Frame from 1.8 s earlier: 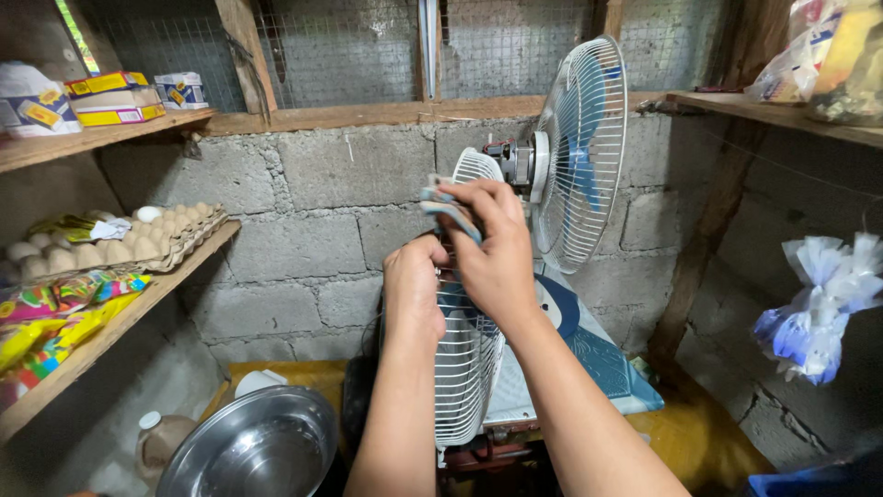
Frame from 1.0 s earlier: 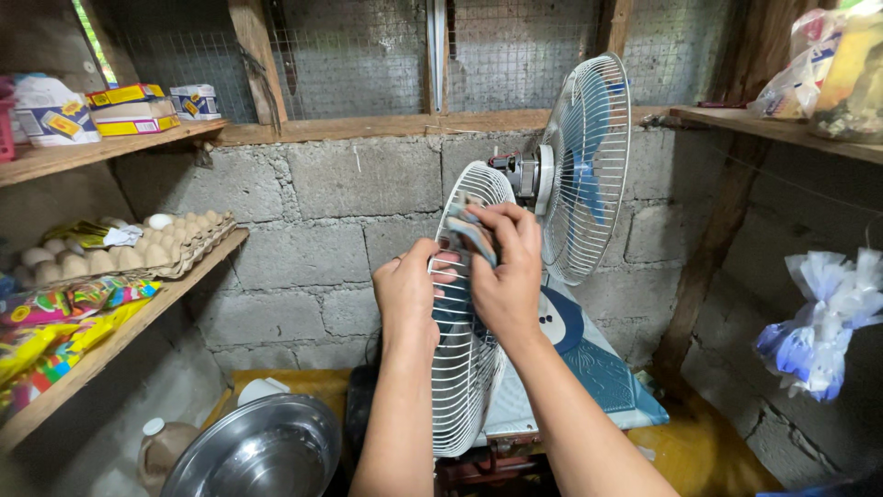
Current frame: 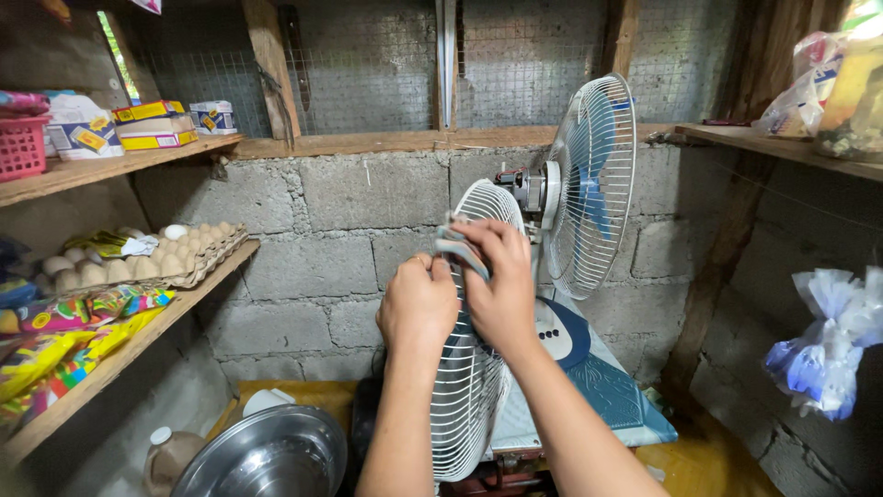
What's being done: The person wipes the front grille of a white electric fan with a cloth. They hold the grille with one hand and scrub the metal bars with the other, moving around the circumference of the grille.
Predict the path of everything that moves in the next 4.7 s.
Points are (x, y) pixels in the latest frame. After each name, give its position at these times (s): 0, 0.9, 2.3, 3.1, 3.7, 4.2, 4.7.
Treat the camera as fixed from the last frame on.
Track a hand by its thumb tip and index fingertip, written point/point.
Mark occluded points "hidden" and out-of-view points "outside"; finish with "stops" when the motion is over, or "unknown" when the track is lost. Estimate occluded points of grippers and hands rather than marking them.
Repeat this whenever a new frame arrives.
white wire fan grille: (472, 331) (467, 332) (467, 330) (463, 333) (459, 336) (456, 336) (478, 280)
blue-gray cloth: (459, 246) (474, 243) (473, 247) (495, 238) (489, 257) (483, 261) (534, 220)
left hand: (440, 254)/(438, 270) (441, 250)/(444, 278) (437, 246)/(439, 275) (438, 251)/(443, 283) (441, 254)/(429, 258) (411, 249)/(424, 264) (426, 239)/(446, 263)
right hand: (478, 261)/(468, 228) (490, 259)/(488, 230) (480, 268)/(478, 234) (497, 254)/(498, 229) (489, 270)/(493, 248) (483, 271)/(485, 247) (535, 227)/(543, 204)

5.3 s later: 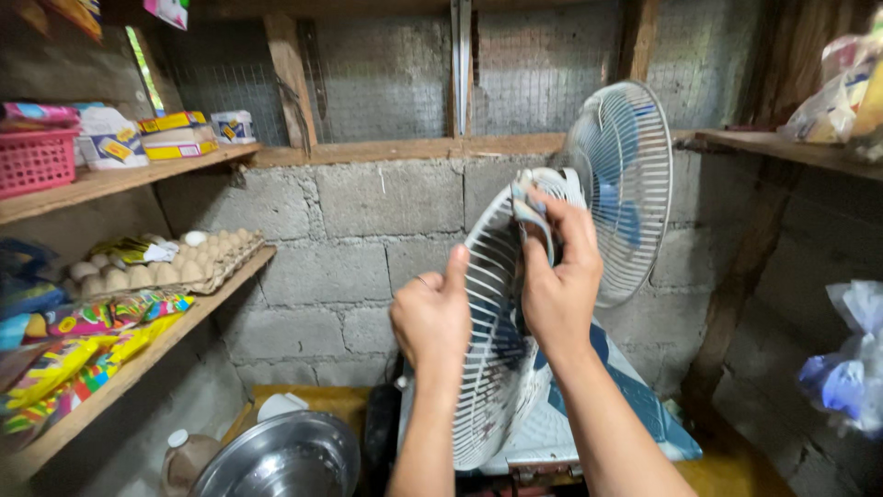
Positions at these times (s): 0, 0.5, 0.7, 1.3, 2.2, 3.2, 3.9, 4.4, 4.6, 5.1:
white wire fan grille: (504, 320) (526, 336) (515, 332) (501, 327) (504, 340) (516, 342) (485, 343) (532, 344) (526, 342) (522, 341)
blue-gray cloth: (530, 213) (478, 255) (487, 271) (507, 259) (482, 266) (494, 255) (517, 293) (495, 251) (490, 254) (502, 265)
left hand: (460, 253)/(452, 304) (471, 273)/(464, 317) (451, 269)/(456, 313) (438, 264)/(434, 268) (456, 263)/(472, 285) (471, 266)/(479, 293) (431, 266)/(444, 293) (476, 269)/(476, 300) (469, 267)/(473, 297) (465, 266)/(469, 295)
right hand: (531, 233)/(533, 199) (491, 274)/(485, 237) (497, 294)/(494, 254) (510, 274)/(513, 247) (493, 281)/(487, 248) (500, 270)/(498, 235) (518, 298)/(524, 276) (490, 257)/(492, 226) (485, 265)/(486, 233) (500, 276)/(500, 245)

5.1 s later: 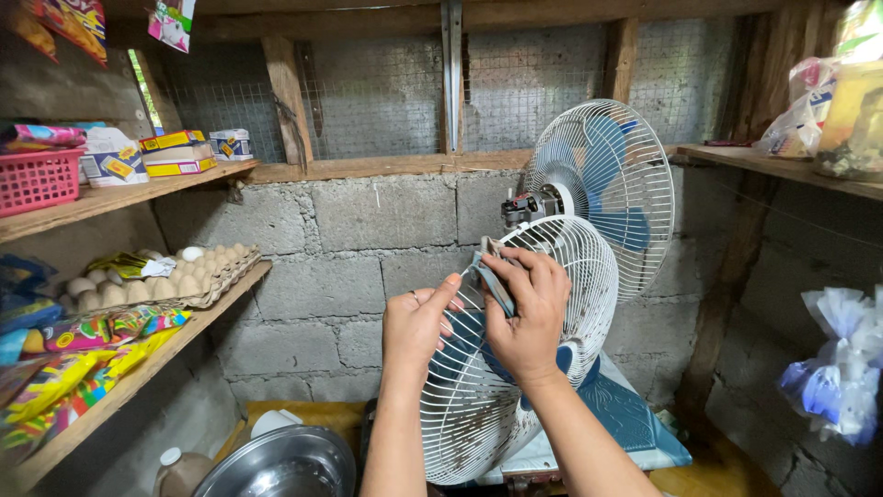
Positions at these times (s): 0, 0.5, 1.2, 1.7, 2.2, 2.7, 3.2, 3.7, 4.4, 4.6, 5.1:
white wire fan grille: (513, 351) (512, 348) (517, 360) (456, 357) (554, 355) (536, 332) (521, 346) (529, 343) (517, 344) (510, 342) (496, 339)
blue-gray cloth: (491, 276) (520, 281) (516, 261) (571, 242) (615, 218) (611, 215) (557, 231) (456, 265) (477, 291) (486, 307) (533, 297)
left hand: (456, 278)/(461, 306) (459, 274)/(464, 304) (477, 293)/(467, 327) (444, 284)/(418, 313) (443, 290)/(435, 333) (419, 275)/(417, 327) (448, 285)/(440, 330) (436, 288)/(432, 326) (425, 284)/(421, 327) (421, 284)/(415, 328) (406, 287)/(401, 332)
right hand: (489, 287)/(489, 257) (518, 302)/(522, 277) (513, 258)/(511, 240) (581, 228)/(584, 207) (629, 200)/(632, 180) (618, 197)/(620, 182) (561, 214)/(561, 196) (459, 287)/(453, 254) (481, 322)/(480, 287) (487, 332)/(489, 299) (542, 308)/(549, 287)

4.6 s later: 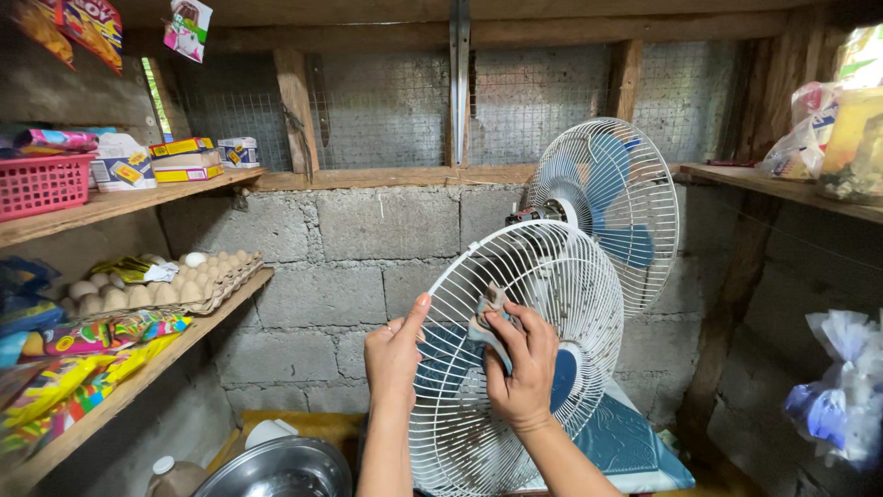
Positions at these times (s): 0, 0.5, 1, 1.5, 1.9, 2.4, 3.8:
white wire fan grille: (513, 359) (500, 356) (515, 363) (495, 367) (521, 381) (551, 377) (521, 364)
blue-gray cloth: (490, 323) (536, 314) (567, 283) (556, 284) (560, 239) (490, 277) (516, 331)
left hand: (425, 298)/(419, 342) (411, 301)/(404, 346) (423, 304)/(416, 346) (453, 274)/(442, 282) (483, 285)/(461, 327) (454, 295)/(446, 347) (410, 300)/(404, 356)
right hand: (490, 348)/(493, 315) (546, 326)/(553, 305) (565, 282)/(580, 260) (559, 282)/(566, 266) (561, 257)/(574, 227) (499, 297)/(492, 260) (520, 320)/(521, 319)

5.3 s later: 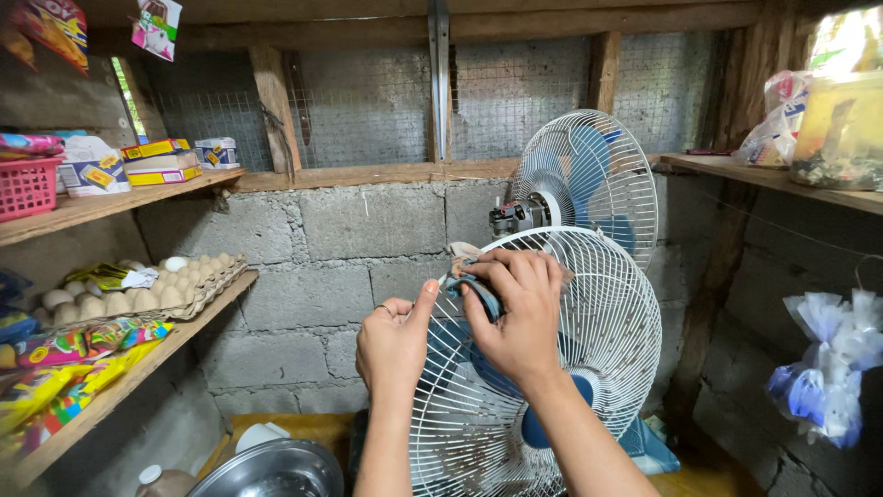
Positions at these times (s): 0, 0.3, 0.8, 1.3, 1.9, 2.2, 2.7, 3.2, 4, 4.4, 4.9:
white wire fan grille: (533, 366) (529, 366) (521, 363) (530, 372) (531, 380) (518, 379) stops
blue-gray cloth: (469, 279) (469, 282) (475, 302) (530, 260) (510, 270) (502, 273) (514, 305) (552, 297) (541, 286) (542, 295) (559, 287)
left hand: (433, 286)/(419, 319) (427, 286)/(412, 319) (416, 288)/(403, 321) (436, 287)/(421, 314) (445, 291)/(427, 323) (446, 289)/(424, 299) (432, 285)/(418, 296) stops
right hand: (465, 291)/(471, 272) (465, 298)/(469, 276) (473, 315)/(476, 294) (526, 259)/(537, 239) (507, 273)/(509, 262) (501, 289)/(504, 270) (510, 313)/(516, 300) (565, 277)/(568, 276) (539, 289)/(546, 264) (543, 291)/(550, 266) (568, 276)/(570, 257)

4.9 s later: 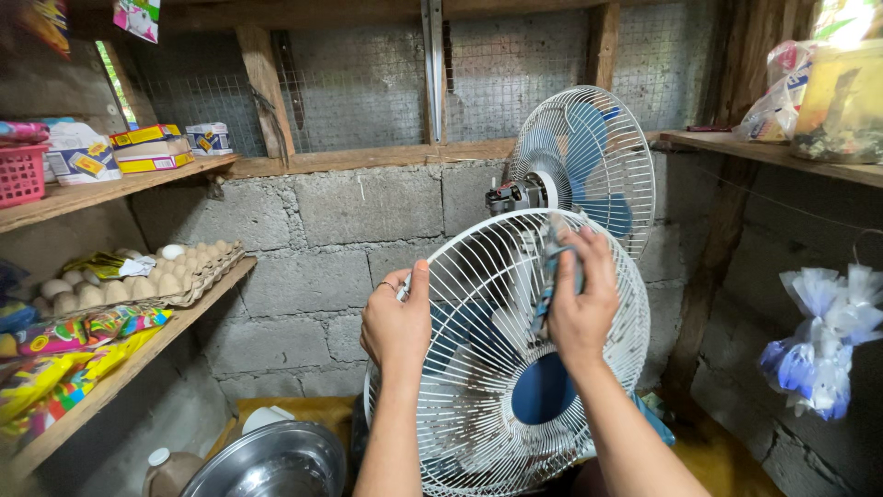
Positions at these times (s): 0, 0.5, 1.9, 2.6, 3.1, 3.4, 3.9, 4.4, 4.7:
white wire fan grille: (509, 353) (532, 363) (500, 308) (502, 325) (518, 359) (518, 354) (515, 349) (520, 345) (521, 344)
blue-gray cloth: (556, 262) (568, 251) (609, 234) (636, 219) (542, 231) (527, 244) (522, 243) stops
left hand: (423, 262)/(410, 277) (451, 264)/(429, 289) (416, 246)/(414, 278) (451, 253)/(438, 283) (471, 268)/(455, 296) (462, 267)/(449, 305) (456, 266)/(446, 304) (449, 266)/(443, 302) (444, 266)/(438, 301)
right hand: (566, 251)/(568, 231) (568, 226)/(567, 217) (629, 198)/(616, 210) (672, 193)/(654, 205) (546, 207)/(549, 210) (519, 221)/(526, 216) (517, 226)/(525, 219) (516, 232)/(521, 225) (514, 235)/(518, 228)

